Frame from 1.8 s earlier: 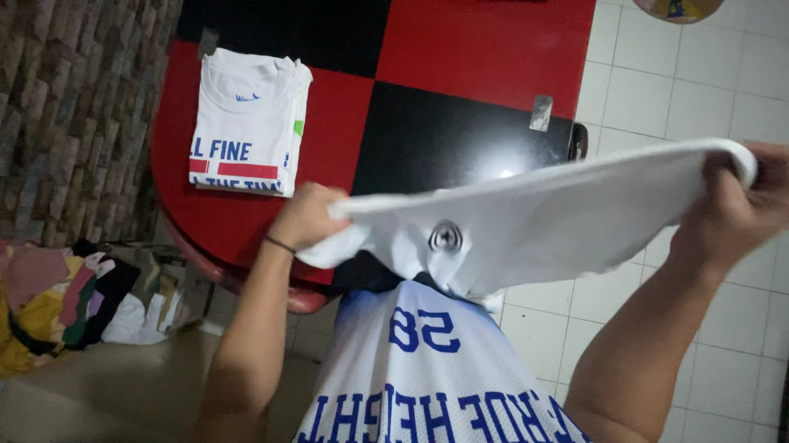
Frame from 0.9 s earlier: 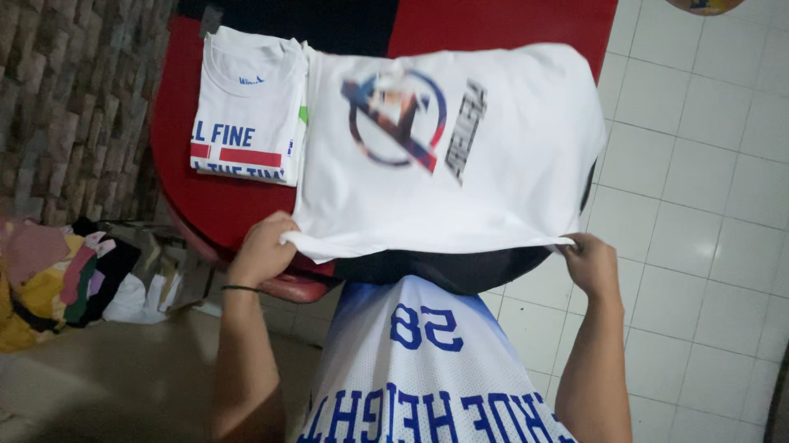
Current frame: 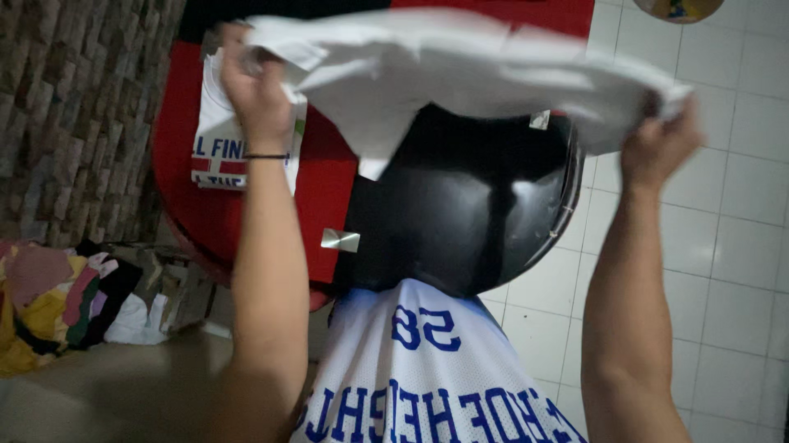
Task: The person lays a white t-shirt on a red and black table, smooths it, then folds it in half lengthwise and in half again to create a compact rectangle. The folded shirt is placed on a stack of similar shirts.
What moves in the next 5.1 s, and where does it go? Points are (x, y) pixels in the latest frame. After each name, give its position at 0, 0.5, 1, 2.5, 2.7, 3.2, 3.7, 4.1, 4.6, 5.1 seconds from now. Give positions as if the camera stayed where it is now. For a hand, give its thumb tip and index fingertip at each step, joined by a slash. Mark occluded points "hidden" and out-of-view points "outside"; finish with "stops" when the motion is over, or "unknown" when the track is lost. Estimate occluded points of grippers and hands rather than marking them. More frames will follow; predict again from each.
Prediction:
white t-shirt with ABELLERA logo: (450, 68) (442, 125) (431, 159) (434, 165) stops
stack of folded white shirts: (228, 135) (228, 135) (228, 135) (228, 135) (228, 135) (228, 135) (228, 135) (246, 122) (236, 122) (195, 113)
left hand: (278, 62)/(272, 56) (300, 224)/(299, 209) (298, 285)/(302, 279) (307, 313)/(311, 303) (328, 306)/(321, 292) (352, 203)/(333, 174) (299, 204)/(288, 200) (231, 166)/(247, 159) (213, 162)/(222, 157) (172, 154)/(185, 143)
right hand: (653, 113)/(653, 118) (560, 213)/(573, 197) (557, 269)/(552, 264) (564, 265)/(558, 261) (561, 272)/(555, 270) (445, 224)/(461, 193) (490, 222)/(522, 203) stops

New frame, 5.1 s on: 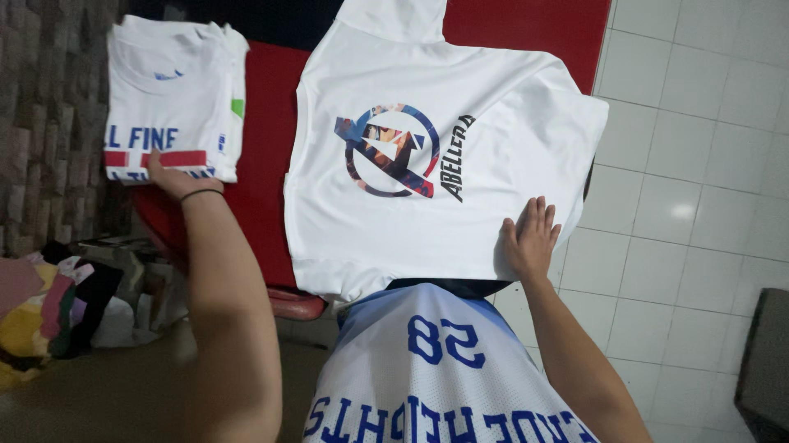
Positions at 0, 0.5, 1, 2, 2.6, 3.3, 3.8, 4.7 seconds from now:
left hand: (153, 151)/(166, 136) (333, 165)/(322, 140) (330, 176)/(312, 143) (408, 169)/(392, 127) (420, 202)/(409, 164) (425, 238)/(412, 202) (332, 242)/(301, 217) (384, 201)/(368, 167)
right hand: (506, 223)/(535, 200) (513, 224)/(542, 204) (494, 239)/(516, 212) (496, 149)/(513, 119) (435, 202)/(442, 169) (435, 243)/(441, 208) (545, 239)/(577, 217) (481, 201)/(501, 170)

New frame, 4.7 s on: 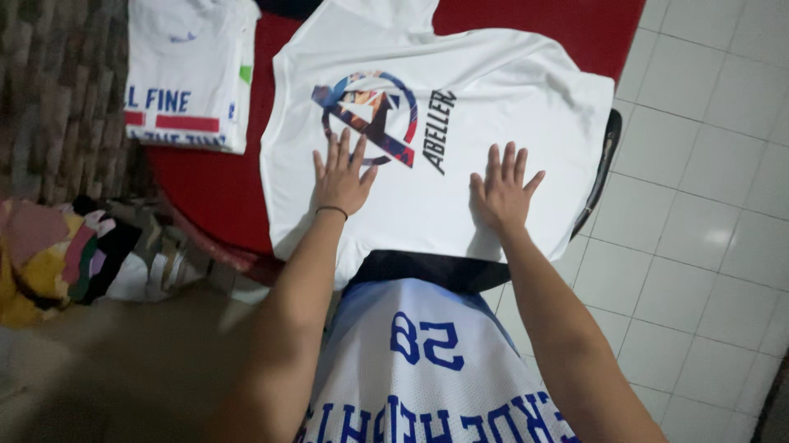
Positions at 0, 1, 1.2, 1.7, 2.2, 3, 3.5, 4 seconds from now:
white t-shirt with ABELLERA logo: (432, 141) (435, 125) (431, 129) (424, 153) (423, 154) (421, 148) (431, 138) (433, 138)
left hand: (376, 169)/(363, 134) (324, 225)/(305, 194) (316, 239)/(288, 207) (331, 267)/(324, 237) (331, 268)/(324, 237) (351, 258)/(338, 227) (357, 267)/(331, 228) (357, 237)/(342, 205)
right hand: (473, 177)/(496, 148) (521, 197)/(551, 174) (526, 209)/(560, 190) (359, 275)/(362, 264) (346, 282)/(354, 289) (422, 231)/(428, 224) (477, 237)/(507, 214) (503, 227)/(530, 208)

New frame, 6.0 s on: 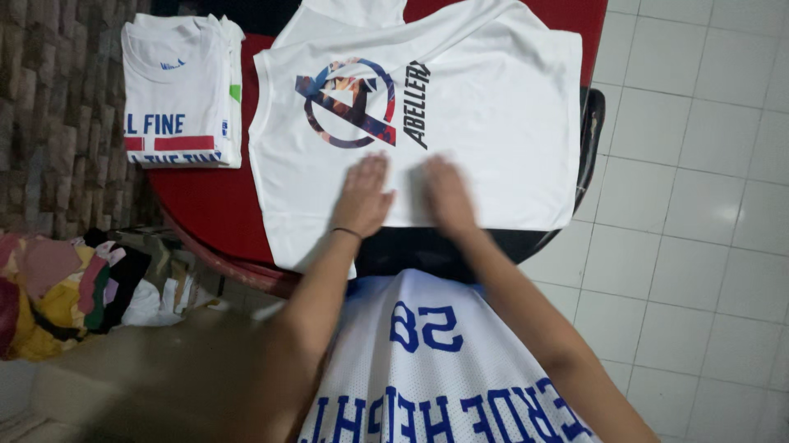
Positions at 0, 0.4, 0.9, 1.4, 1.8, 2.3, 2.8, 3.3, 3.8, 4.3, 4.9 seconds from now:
left hand: (389, 196)/(381, 159) (367, 196)/(341, 158) (349, 179)/(326, 149) (359, 188)/(342, 154) (331, 193)/(307, 164) (371, 202)/(354, 169) (334, 208)/(311, 178) (351, 205)/(332, 173) (373, 197)/(358, 162) (351, 176)/(332, 144) (345, 159)/(323, 131)
right hand: (437, 190)/(434, 166) (446, 189)/(458, 155) (486, 173)/(510, 145) (457, 185)/(479, 153) (509, 185)/(538, 159) (434, 202)/(452, 169) (510, 206)/(545, 183) (482, 205)/(504, 176) (444, 187)/(460, 154) (480, 168)/(503, 139) (482, 151)/(498, 124)

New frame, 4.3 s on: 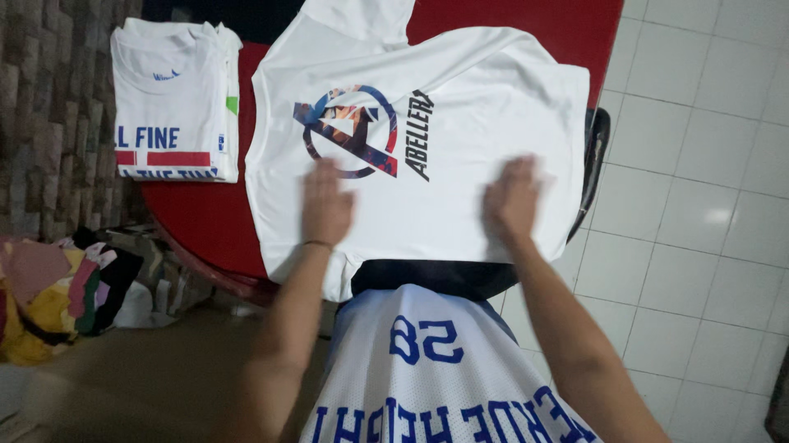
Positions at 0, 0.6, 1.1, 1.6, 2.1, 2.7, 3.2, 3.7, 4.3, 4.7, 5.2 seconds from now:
white t-shirt with ABELLERA logo: (417, 148) (418, 150) (418, 152) (417, 154) (416, 153) (415, 153) (420, 146) (421, 144) (428, 135) (424, 138) (420, 135)
left hand: (353, 195)/(334, 163) (347, 177)/(325, 149) (367, 186)/(344, 152) (366, 198)/(344, 164) (379, 166)/(359, 129) (368, 159)/(347, 121) (371, 152)/(350, 117) (379, 70)/(374, 42) (400, 80)/(390, 39) (370, 107)/(353, 70) (403, 111)/(393, 75)
right hand: (485, 190)/(510, 161) (488, 174)/(505, 146) (485, 179)/(512, 152) (486, 191)/(515, 164) (439, 159)/(453, 124) (509, 80)/(521, 65) (614, 27)/(620, 13) (503, 104)/(523, 80) (482, 120)/(501, 92) (464, 115)/(485, 84) (426, 112)/(429, 83)

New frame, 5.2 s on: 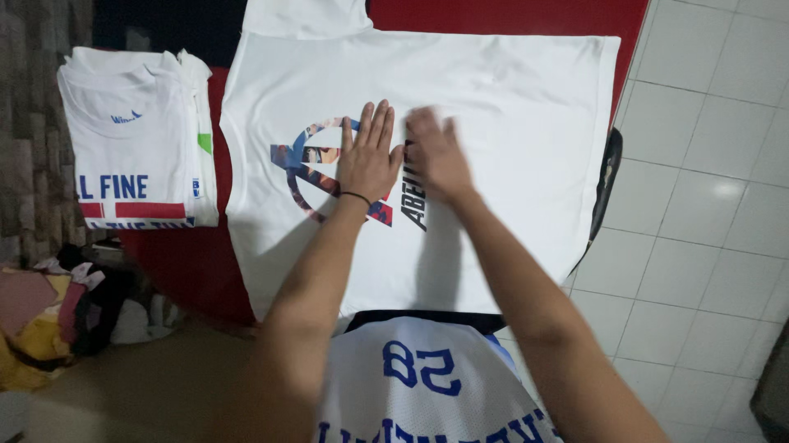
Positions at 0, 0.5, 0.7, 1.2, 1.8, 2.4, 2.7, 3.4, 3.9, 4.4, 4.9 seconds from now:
white t-shirt with ABELLERA logo: (417, 172) (427, 171) (424, 167) (422, 165) (426, 170) (422, 172) (424, 179) (430, 194) stops
left hand: (397, 147)/(384, 107) (406, 140)/(391, 99) (423, 128)/(412, 86) (428, 129)/(415, 84) (430, 132)/(417, 86) (400, 134)/(385, 91) (348, 156)/(325, 123) (300, 248)/(265, 223) (369, 280)/(349, 243) (314, 281)/(280, 254) (368, 266)/(344, 230)
right hand: (422, 146)/(425, 113) (565, 95)/(603, 74) (479, 107)/(493, 72) (579, 70)/(615, 45) (628, 54)/(640, 56) (454, 128)/(472, 88) (546, 147)/(581, 119) (551, 249)/(589, 226) (430, 283)/(444, 246) (542, 276)/(572, 251) (439, 271)/(451, 232)

